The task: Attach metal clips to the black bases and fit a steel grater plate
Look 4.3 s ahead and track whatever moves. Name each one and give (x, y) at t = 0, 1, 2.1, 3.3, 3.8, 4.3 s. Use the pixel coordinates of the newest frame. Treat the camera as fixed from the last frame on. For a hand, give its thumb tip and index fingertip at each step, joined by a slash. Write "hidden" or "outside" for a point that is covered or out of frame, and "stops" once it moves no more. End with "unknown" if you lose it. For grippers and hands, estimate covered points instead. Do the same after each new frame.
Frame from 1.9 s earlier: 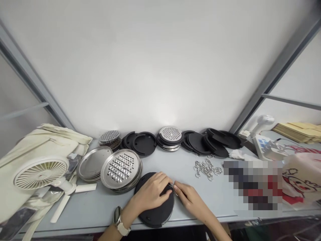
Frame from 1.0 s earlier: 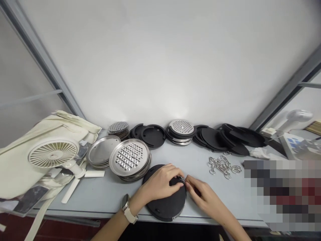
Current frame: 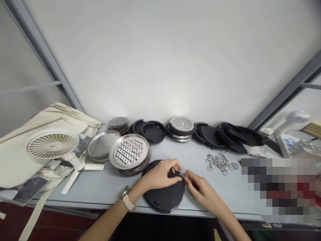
right hand: (184, 178)/(190, 187) (184, 177)/(187, 186) (184, 175)/(186, 185) (185, 175)/(187, 182) (185, 177)/(188, 185) (185, 177)/(188, 185)

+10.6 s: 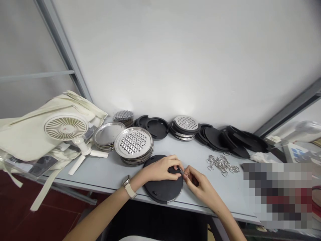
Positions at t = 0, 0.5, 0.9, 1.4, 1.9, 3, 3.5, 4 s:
left hand: (178, 176)/(184, 173) (179, 176)/(183, 172) (179, 177)/(182, 172) (180, 176)/(182, 169) (180, 176)/(180, 172) (182, 177)/(189, 167) stops

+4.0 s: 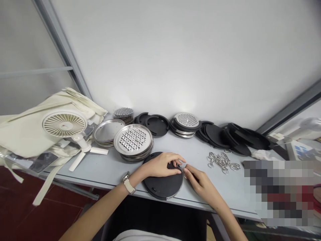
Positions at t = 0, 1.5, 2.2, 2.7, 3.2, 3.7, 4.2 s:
left hand: (181, 173)/(187, 164) (180, 173)/(179, 169) (180, 171)/(184, 168) (181, 171)/(185, 168) (180, 170)/(186, 165) stops

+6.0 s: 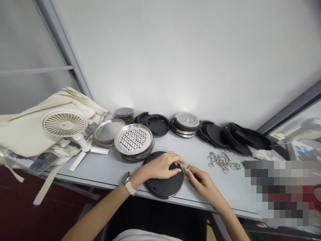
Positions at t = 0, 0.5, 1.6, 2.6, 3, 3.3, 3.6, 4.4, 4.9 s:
right hand: (186, 170)/(191, 181) (186, 170)/(191, 181) (186, 171)/(190, 181) (186, 171)/(189, 181) (185, 172)/(190, 182) (184, 173)/(185, 175) (185, 173)/(186, 177) (185, 173)/(188, 179) (186, 174)/(190, 181)

